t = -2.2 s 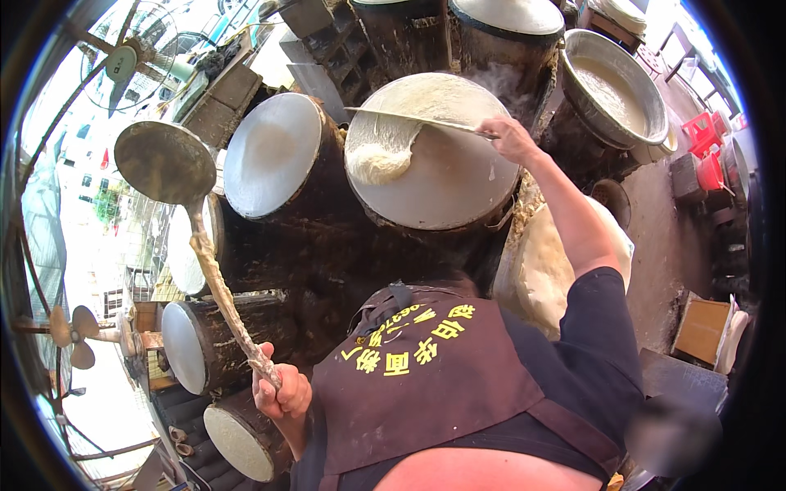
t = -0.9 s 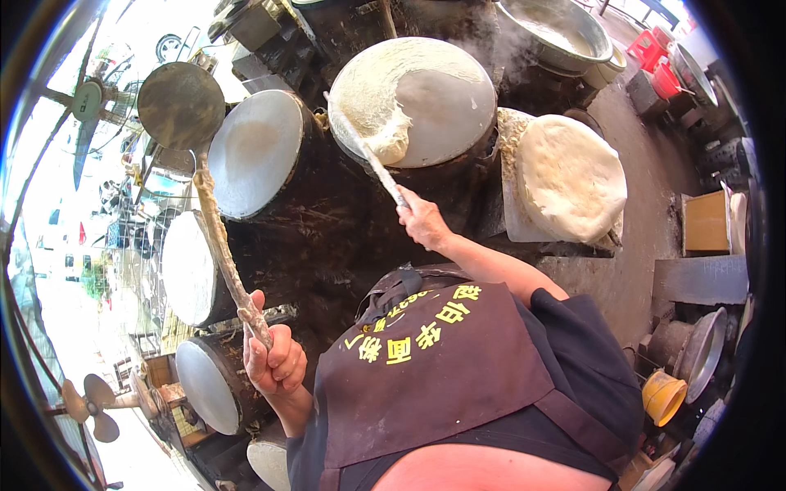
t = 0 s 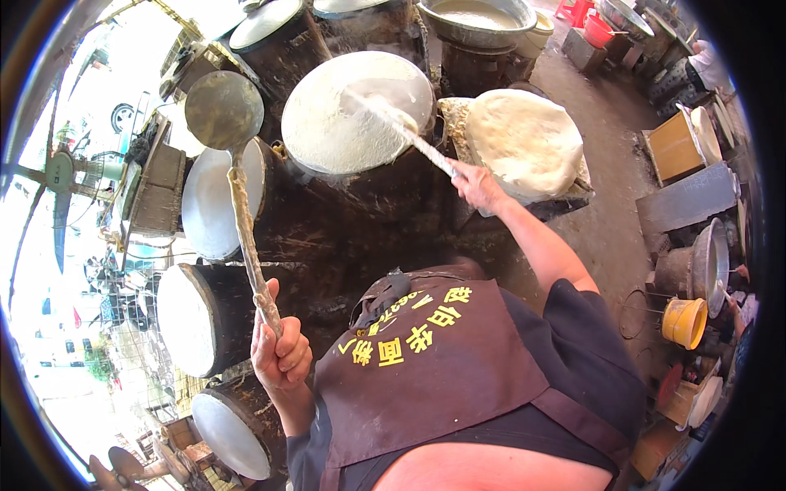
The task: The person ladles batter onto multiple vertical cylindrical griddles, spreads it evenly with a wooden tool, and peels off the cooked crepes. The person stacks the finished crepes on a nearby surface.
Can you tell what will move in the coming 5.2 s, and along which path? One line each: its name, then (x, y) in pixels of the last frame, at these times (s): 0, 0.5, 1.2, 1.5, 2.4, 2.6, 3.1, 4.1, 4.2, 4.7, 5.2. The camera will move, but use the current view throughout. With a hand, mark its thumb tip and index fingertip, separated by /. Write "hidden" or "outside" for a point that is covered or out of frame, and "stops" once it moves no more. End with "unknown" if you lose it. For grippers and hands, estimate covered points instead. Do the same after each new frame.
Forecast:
long-handled metal ladle: (238, 184) (263, 146) (299, 106) (308, 99) (305, 130) (305, 145) (332, 157) (350, 148) (350, 157) (308, 230) (341, 389)
long flat wooden spreader: (411, 136) (404, 116) (407, 98) (396, 83) (388, 102) (393, 93) (377, 102) (376, 169) (371, 166) (395, 112) (309, 269)
left hand: (260, 324)/(268, 280) (287, 291)/(293, 256) (320, 246)/(318, 216) (321, 230)/(328, 202) (327, 275)/(329, 242) (330, 282)/(333, 251) (354, 266)/(356, 241) (406, 161)/(402, 163) (384, 169)/(385, 181) (338, 289)/(335, 273) (396, 396)/(378, 384)
right hand: (455, 181)/(447, 159) (455, 152)/(445, 134) (422, 116)/(414, 100) (427, 134)/(422, 113) (426, 138)/(411, 117) (428, 130)/(414, 112) (418, 115)/(394, 106) (414, 226)/(405, 198) (425, 221)/(417, 192) (444, 155)/(428, 132) (381, 239)/(355, 242)

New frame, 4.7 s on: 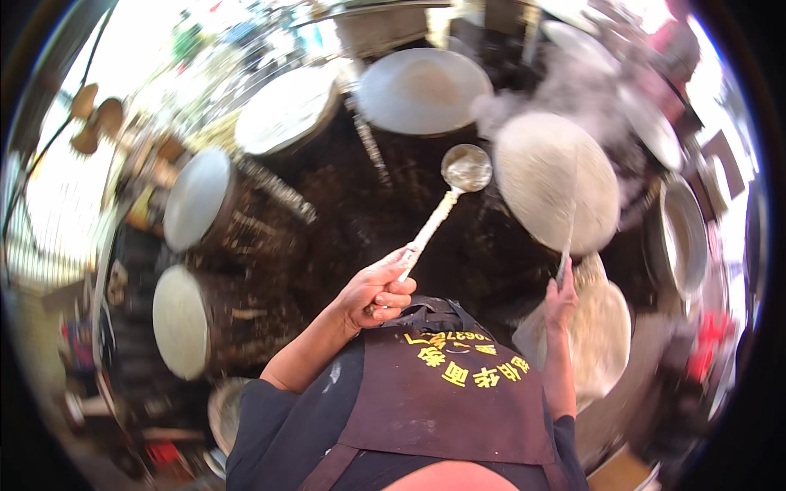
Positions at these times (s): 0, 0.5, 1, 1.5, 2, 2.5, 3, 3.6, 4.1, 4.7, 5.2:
long-handled metal ladle: (443, 206) (311, 308) (267, 437) (322, 450) (314, 437) (295, 432) (322, 455) (284, 450) outside (251, 461) (220, 369)
long flat wooden spreader: (571, 221) (398, 214) (278, 401) (294, 435) (294, 427) (287, 422) (286, 425) (292, 423) (262, 464) (259, 406) (273, 340)
left hand: (404, 262)/(417, 250) (329, 359)/(331, 336) (304, 454)/(298, 446) (345, 459)/(339, 455) (334, 442)/(331, 437) (316, 436)/(311, 432) (347, 463)/(339, 460) (319, 476)/(314, 464) outside (284, 483)/(275, 472) (241, 425)/(237, 403)
right hand: (553, 284)/(567, 260) (458, 267)/(444, 244) (321, 398)/(305, 390) (295, 422)/(303, 424) (306, 424)/(305, 421) (305, 421)/(299, 417) (302, 421)/(304, 420) (318, 404)/(304, 403) (295, 441)/(277, 440) (304, 394)/(284, 394) (348, 361)/(325, 349)

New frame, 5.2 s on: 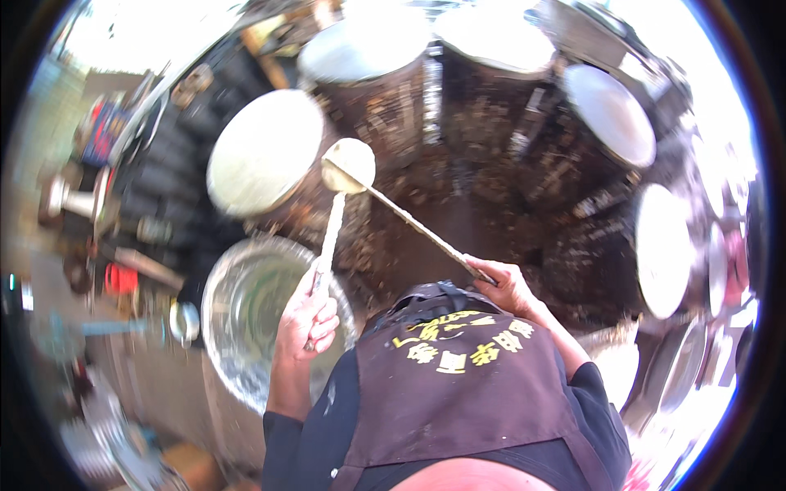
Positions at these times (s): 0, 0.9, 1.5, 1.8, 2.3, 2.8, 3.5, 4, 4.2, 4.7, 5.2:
long-handled metal ladle: (336, 211) (645, 123) (629, 33) (623, 55) (568, 4) outside (582, 12) (583, 19) (577, 20) (579, 19) (583, 17)
long flat wooden spreader: (409, 218) (653, 164) (635, 162) (638, 150) (635, 133) (644, 138) (621, 102) (628, 119) (623, 109) (613, 115) (607, 104)
left hand: (319, 294)/(321, 264) (626, 143)/(626, 134) (601, 48)/(608, 36) (583, 54)/(588, 55) (511, 12)/(528, 24) (492, 8)/(513, 20) (532, 25)/(547, 37) (549, 35)/(562, 49) (553, 42)/(560, 52) (555, 41)/(563, 52) (564, 43)/(570, 54)
right hand: (477, 284)/(467, 259) (634, 216)/(648, 201) (607, 200)/(623, 190) (608, 182)/(622, 175) (610, 158)/(624, 154) (620, 155)/(629, 154) (613, 141)/(618, 130) (627, 154)/(632, 141) (625, 155)/(628, 140) (625, 155)/(622, 142) (631, 151)/(628, 141)

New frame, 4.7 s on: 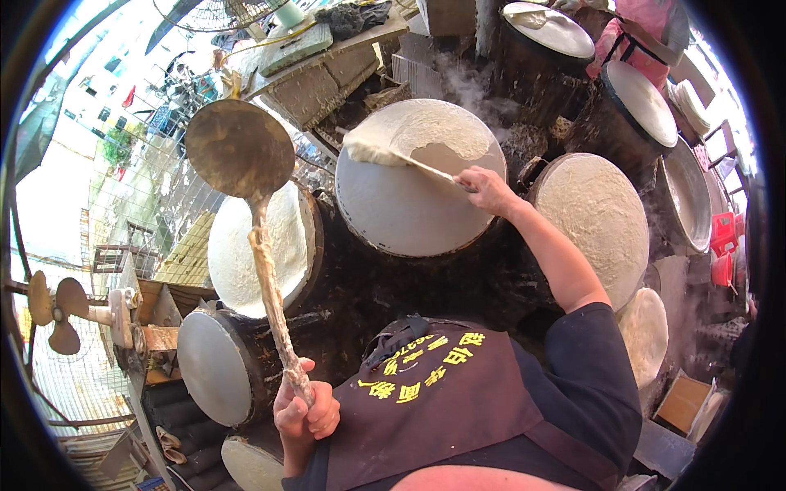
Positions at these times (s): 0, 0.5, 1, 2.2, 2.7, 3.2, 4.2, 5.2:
long-handled metal ladle: (259, 231) (258, 224) (266, 225) (334, 218) (241, 248) (276, 270) (335, 247) (388, 216)
long flat wooden spreader: (421, 164) (403, 165) (409, 141) (470, 198) (349, 212) (440, 239) (453, 237) (503, 185)
left hand: (291, 402)/(304, 356) (297, 405)/(312, 355) (311, 408)/(325, 358) (333, 388)/(354, 340) (243, 377)/(261, 334) (252, 375)/(274, 342) (294, 367)/(319, 329) (338, 311)/(362, 285)
right hand: (473, 193)/(457, 182) (475, 181)/(462, 172) (477, 156)/(463, 148) (553, 194)/(542, 190) (369, 271)/(372, 253) (453, 298)/(454, 276) (489, 295)/(490, 275) (492, 264)/(508, 236)

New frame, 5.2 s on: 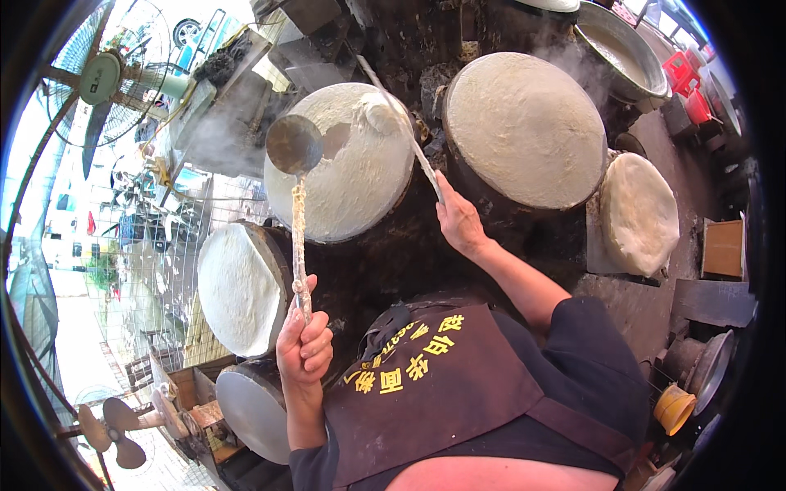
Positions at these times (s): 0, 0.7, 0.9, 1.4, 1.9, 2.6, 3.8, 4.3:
long-handled metal ladle: (298, 211) (301, 222) (326, 233) (299, 208) (329, 198) (291, 312) (240, 432) (228, 428)
long flat wooden spreader: (405, 129) (353, 134) (354, 118) (364, 149) (372, 195) (365, 209) (268, 395) (253, 380)
left hand: (293, 312)/(310, 281) (299, 318)/(315, 289) (320, 319)/(336, 295) (305, 276)/(312, 259) (366, 219)/(364, 217) (321, 374)/(317, 345) (282, 444)/(271, 436) (265, 444)/(250, 442)
right hand: (436, 204)/(436, 171) (390, 170)/(376, 149) (398, 155)/(380, 135) (427, 172)/(403, 159) (413, 246)/(401, 215) (421, 225)/(393, 207) (316, 389)/(293, 388) (302, 365)/(281, 366)

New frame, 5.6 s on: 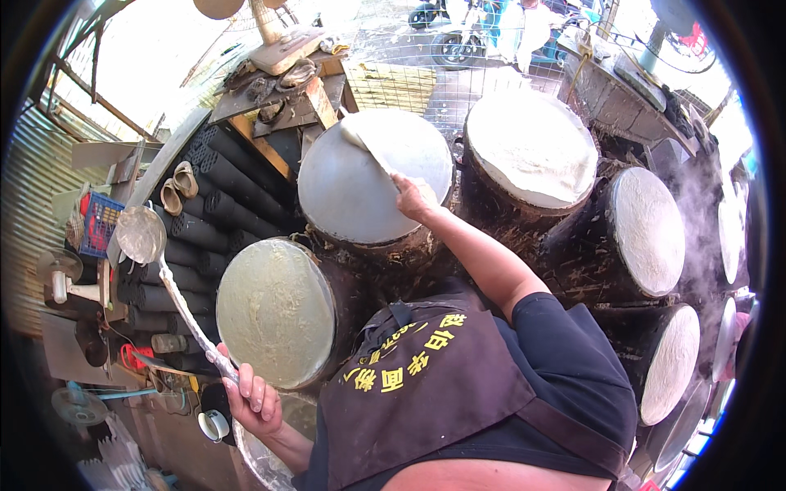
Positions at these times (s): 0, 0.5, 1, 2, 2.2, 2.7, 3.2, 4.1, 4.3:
long-handled metal ladle: (169, 282) (173, 294) (192, 336) (190, 368) (198, 376) (203, 373) (211, 367) (192, 369) (185, 362)
long flat wooden spreader: (372, 151) (354, 164) (354, 161) (349, 166) (362, 184) (358, 168) (368, 195) (396, 216) (423, 196)
left hand: (220, 380)/(222, 346) (225, 388)/(227, 354) (259, 416)/(251, 384) (279, 435)/(265, 404) (286, 440)/(273, 408) (282, 437)/(271, 405) (295, 436)/(283, 401) (255, 445)/(251, 412) (244, 442)/(242, 409)
right hand: (406, 190)/(392, 175) (402, 195)/(384, 184) (412, 178)/(390, 170) (414, 164)/(392, 163) (433, 162)/(414, 161) (425, 152)/(409, 150) (433, 159)/(422, 165) (445, 260)/(434, 236) (456, 243)/(450, 219)

